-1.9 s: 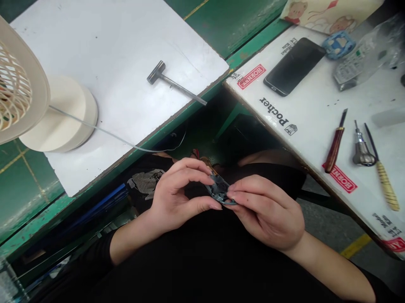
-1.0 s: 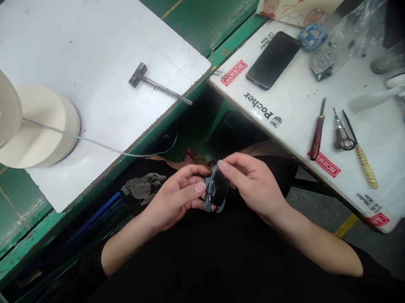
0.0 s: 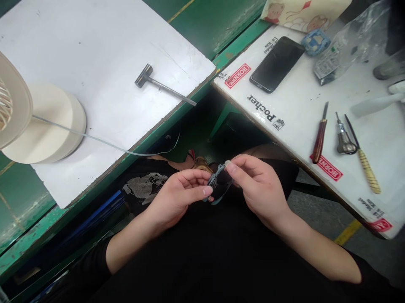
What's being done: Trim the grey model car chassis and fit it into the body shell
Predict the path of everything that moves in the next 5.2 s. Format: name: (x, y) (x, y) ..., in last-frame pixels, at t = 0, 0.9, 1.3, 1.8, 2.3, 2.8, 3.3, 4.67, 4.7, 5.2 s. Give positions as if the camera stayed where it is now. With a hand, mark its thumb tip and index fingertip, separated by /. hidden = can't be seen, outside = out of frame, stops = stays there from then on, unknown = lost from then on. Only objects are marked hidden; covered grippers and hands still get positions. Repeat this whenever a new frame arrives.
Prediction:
grey model car body and chassis assembly: (218, 183) (213, 177) (213, 176) (214, 178) (212, 183) (214, 177) (214, 176) (211, 182) (212, 181) (221, 183)
left hand: (217, 190)/(214, 179) (212, 189)/(206, 170) (207, 186)/(205, 169) (208, 176)/(205, 168) (210, 177)/(210, 174) (212, 190)/(208, 173) (212, 186)/(208, 171) (208, 178)/(208, 175) (208, 179)/(208, 175) (209, 206)/(208, 182)
right hand: (224, 163)/(225, 174) (227, 170)/(228, 182) (224, 172)/(227, 185) (225, 173)/(228, 187) (227, 172)/(228, 185) (225, 169)/(228, 183) (225, 169)/(229, 186) (227, 169)/(228, 181) (229, 168)/(229, 180) (234, 179)/(232, 181)

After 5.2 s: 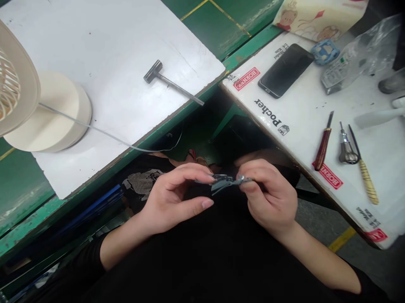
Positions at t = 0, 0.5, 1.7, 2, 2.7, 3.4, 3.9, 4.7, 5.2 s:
grey model car body and chassis assembly: (226, 183) (229, 201) (231, 216) (232, 217) (219, 190) (224, 196) (224, 187) (212, 174) (223, 195)
left hand: (213, 205)/(214, 180) (219, 209)/(224, 194) (218, 232)/(234, 211) (221, 230)/(226, 213) (218, 185)/(213, 180) (227, 206)/(236, 185) (220, 190)/(232, 171) (218, 193)/(212, 157) (214, 191)/(228, 182)
right hand: (239, 180)/(237, 181) (249, 209)/(239, 196) (235, 239)/(241, 236) (234, 234)/(245, 226) (228, 172)/(233, 186) (238, 170)/(231, 173) (235, 176)/(236, 151) (220, 180)/(212, 173) (238, 177)/(224, 167)

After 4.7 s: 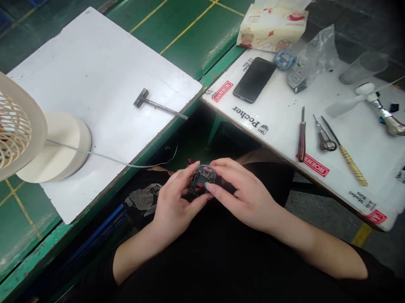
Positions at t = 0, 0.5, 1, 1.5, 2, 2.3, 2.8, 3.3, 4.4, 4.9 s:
grey model car body and chassis assembly: (202, 180) (209, 197) (208, 183) (211, 191) (220, 216) (223, 220) (218, 197) (214, 191) (221, 215) (219, 207)
left hand: (211, 197)/(201, 164) (198, 194)/(216, 185) (205, 185)/(208, 184) (207, 203)/(209, 189) (211, 236)/(216, 209) (213, 232)/(211, 212) (207, 204)/(212, 197) (212, 208)/(213, 186) (213, 252)/(206, 213) (205, 208)/(206, 195)
right hand: (209, 184)/(202, 178) (218, 179)/(208, 172) (215, 169)/(212, 177) (223, 192)/(215, 189) unknown

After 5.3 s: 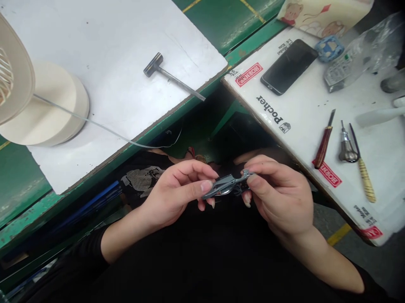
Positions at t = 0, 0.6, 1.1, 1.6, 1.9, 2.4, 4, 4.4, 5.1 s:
grey model car body and chassis assembly: (228, 185) (231, 181) (231, 193) (232, 181) (234, 187) (236, 198) (221, 185) (224, 190) (215, 177)
scraper with bulbous silver handle: (347, 146) (347, 146) (347, 146) (347, 146) (347, 146) (347, 146) (347, 146) (347, 146) (365, 136)
left hand: (217, 187)/(216, 177) (220, 194)/(221, 173) (231, 201)/(231, 185) (234, 204)/(225, 169) (233, 219)/(228, 174) (230, 214)/(216, 188) (224, 179)/(228, 169) (223, 191)/(230, 175) (212, 193)/(221, 152)
right hand: (244, 178)/(245, 175) (245, 165)/(243, 168) (242, 176)/(238, 174) (216, 197)/(223, 153) (213, 214)/(219, 161) (213, 228)/(219, 176) (233, 163)/(227, 155) (255, 163)/(249, 148) (351, 144)/(351, 141)

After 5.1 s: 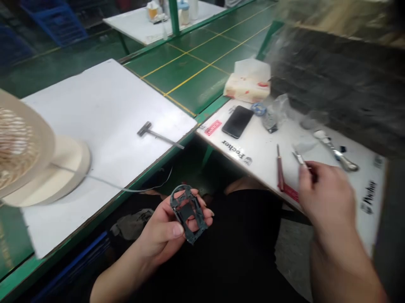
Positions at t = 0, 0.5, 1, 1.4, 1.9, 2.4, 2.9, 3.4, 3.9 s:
grey model car body and chassis assembly: (189, 214) (179, 218) (175, 222) (175, 219) (174, 216) (175, 222) (169, 215) (172, 215) (172, 215)
scraper with bulbous silver handle: (302, 162) (206, 208) (199, 214) (199, 211) (192, 211) (194, 215) (200, 210) (185, 222) (184, 223)
left hand: (185, 228)/(193, 192) (181, 244)/(185, 197) (182, 245)/(183, 202) (182, 244)/(181, 200) (180, 242)/(178, 207) (180, 245)/(177, 204) (167, 233)/(177, 198) (173, 238)/(183, 201) (173, 239)/(169, 196)
right hand: (296, 168)/(298, 166) (242, 227)/(214, 211) (235, 230)/(204, 215) (235, 234)/(206, 214) (224, 240)/(193, 221) (215, 226)/(188, 214) (219, 216)/(201, 206) (224, 248)/(187, 223) (222, 258)/(189, 223)

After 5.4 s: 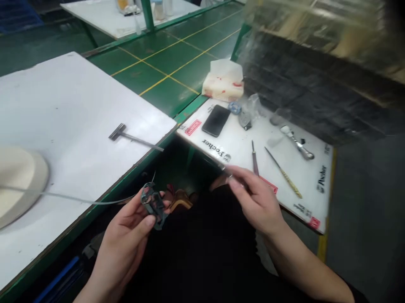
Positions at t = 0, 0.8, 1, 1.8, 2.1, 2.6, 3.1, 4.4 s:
grey model car body and chassis assembly: (154, 205) (181, 213) (179, 222) (180, 221) (184, 218) (182, 219) (182, 222) (186, 214)
scraper with bulbous silver handle: (227, 173) (263, 167) stops
left hand: (158, 210)/(152, 186) (193, 228)/(183, 199) (188, 233)/(178, 215) (188, 250)/(173, 224) (178, 228)/(174, 214) (182, 218)/(178, 213) (181, 218)/(178, 215) (188, 230)/(187, 210)
right hand: (229, 179)/(222, 167) (192, 207)/(191, 210) (192, 223)/(187, 225) (191, 222)/(187, 224) (190, 210)/(187, 212) (189, 202)/(187, 208) (189, 201)/(189, 205) (194, 201)/(194, 205)

